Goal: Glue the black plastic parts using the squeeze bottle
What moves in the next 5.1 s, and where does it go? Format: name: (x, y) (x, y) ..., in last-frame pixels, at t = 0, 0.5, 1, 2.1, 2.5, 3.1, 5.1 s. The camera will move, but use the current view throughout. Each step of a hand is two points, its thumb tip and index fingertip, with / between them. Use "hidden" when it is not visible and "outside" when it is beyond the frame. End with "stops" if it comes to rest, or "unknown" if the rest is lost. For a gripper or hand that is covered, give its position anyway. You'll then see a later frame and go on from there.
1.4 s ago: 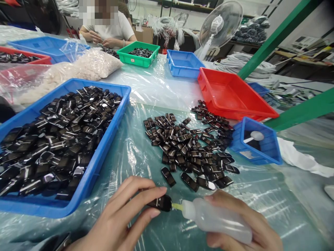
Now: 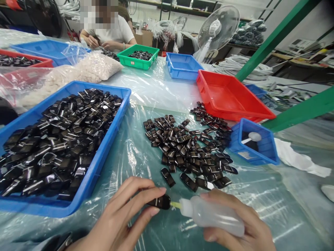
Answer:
translucent squeeze bottle with yellow nozzle: (212, 215) (196, 195) (191, 187) (191, 187) (191, 187) (192, 183) hidden
glossy black plastic part: (160, 202) (146, 179) (149, 183) (172, 231) (157, 221) hidden hidden
glossy black plastic part: (168, 177) (168, 177) (168, 177) (168, 177) (168, 177) (168, 175) (159, 218)
left hand: (154, 204)/(166, 193) (144, 182)/(151, 171) (147, 188)/(156, 176) (158, 228)/(175, 223) (128, 214)/(147, 198) (172, 178)/(169, 174) (162, 226)/(169, 213)
right hand: (197, 228)/(201, 200) (194, 199)/(189, 180) (183, 212)/(175, 204) (181, 241)/(183, 233) (194, 247)/(192, 218) (188, 186)/(189, 172) unknown

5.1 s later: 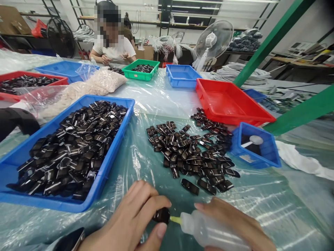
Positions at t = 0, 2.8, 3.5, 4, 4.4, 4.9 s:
translucent squeeze bottle with yellow nozzle: hidden (212, 219) (181, 181) (177, 183) (174, 181) (174, 181)
glossy black plastic part: (161, 215) (159, 203) (140, 178) (133, 187) (144, 195) (159, 218)
left hand: (164, 221)/(170, 210) (157, 205)/(169, 194) (145, 179)/(149, 170) (136, 188)/(146, 175) (146, 198)/(157, 186) (158, 222)/(170, 206)

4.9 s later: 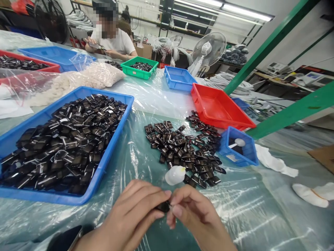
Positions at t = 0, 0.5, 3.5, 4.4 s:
translucent squeeze bottle with yellow nozzle: (175, 175) (175, 175) hidden (210, 205)
glossy black plastic part: (162, 206) (167, 219) hidden hidden
left hand: (160, 211)/(171, 196) (162, 230)/(175, 213) (164, 199)/(172, 190) (162, 198)/(172, 183)
right hand: (174, 206)/(174, 207) (172, 218)/(169, 211) unknown

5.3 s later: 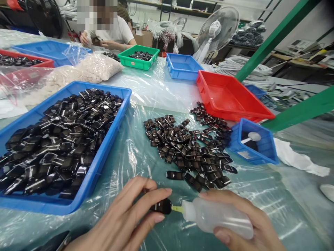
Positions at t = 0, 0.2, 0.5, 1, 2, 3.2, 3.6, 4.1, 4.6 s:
translucent squeeze bottle with yellow nozzle: (218, 218) (218, 217) (217, 212) (180, 178) stops
glossy black plastic part: (161, 206) (161, 206) (157, 200) (135, 173) (135, 181) (147, 196) (153, 207) (159, 224) (162, 235)
left hand: (158, 211)/(170, 193) (158, 211)/(170, 195) (155, 205)/(167, 187) (137, 174)/(147, 164) (138, 182)/(143, 172) (148, 200)/(156, 189) (152, 213)/(162, 198) (161, 234)/(171, 215) (163, 246)/(176, 227)
right hand: (206, 218)/(203, 198) (206, 218)/(204, 199) (208, 213)/(203, 196) (180, 185)/(182, 166) (163, 190)/(151, 183) (174, 208)/(157, 195) (175, 211)/(174, 217) (175, 228)/(178, 224) (173, 238)/(177, 222)

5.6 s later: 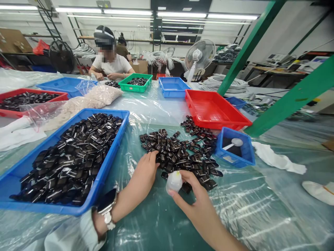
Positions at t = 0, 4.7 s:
translucent squeeze bottle with yellow nozzle: (174, 183) (190, 202)
left hand: (161, 161)/(162, 156) (146, 201)/(157, 191)
right hand: (173, 187)/(174, 175) (191, 215)/(185, 193)

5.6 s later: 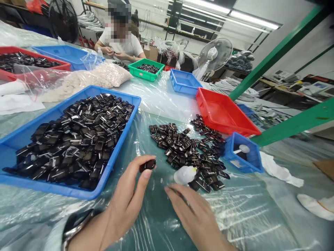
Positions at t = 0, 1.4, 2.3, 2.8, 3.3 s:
translucent squeeze bottle with yellow nozzle: (185, 175) (185, 175) (197, 176) (199, 178) (211, 188)
glossy black plastic part: (147, 165) (173, 205) hidden hidden hidden
left hand: (147, 168)/(154, 159) (169, 211)/(184, 195) (168, 160)/(170, 154) (163, 162)/(169, 159) (167, 178)/(164, 186)
right hand: (179, 196)/(167, 190) (179, 199)/(173, 198) (194, 179)/(196, 169) (196, 181)/(198, 170) (202, 189)/(201, 170)

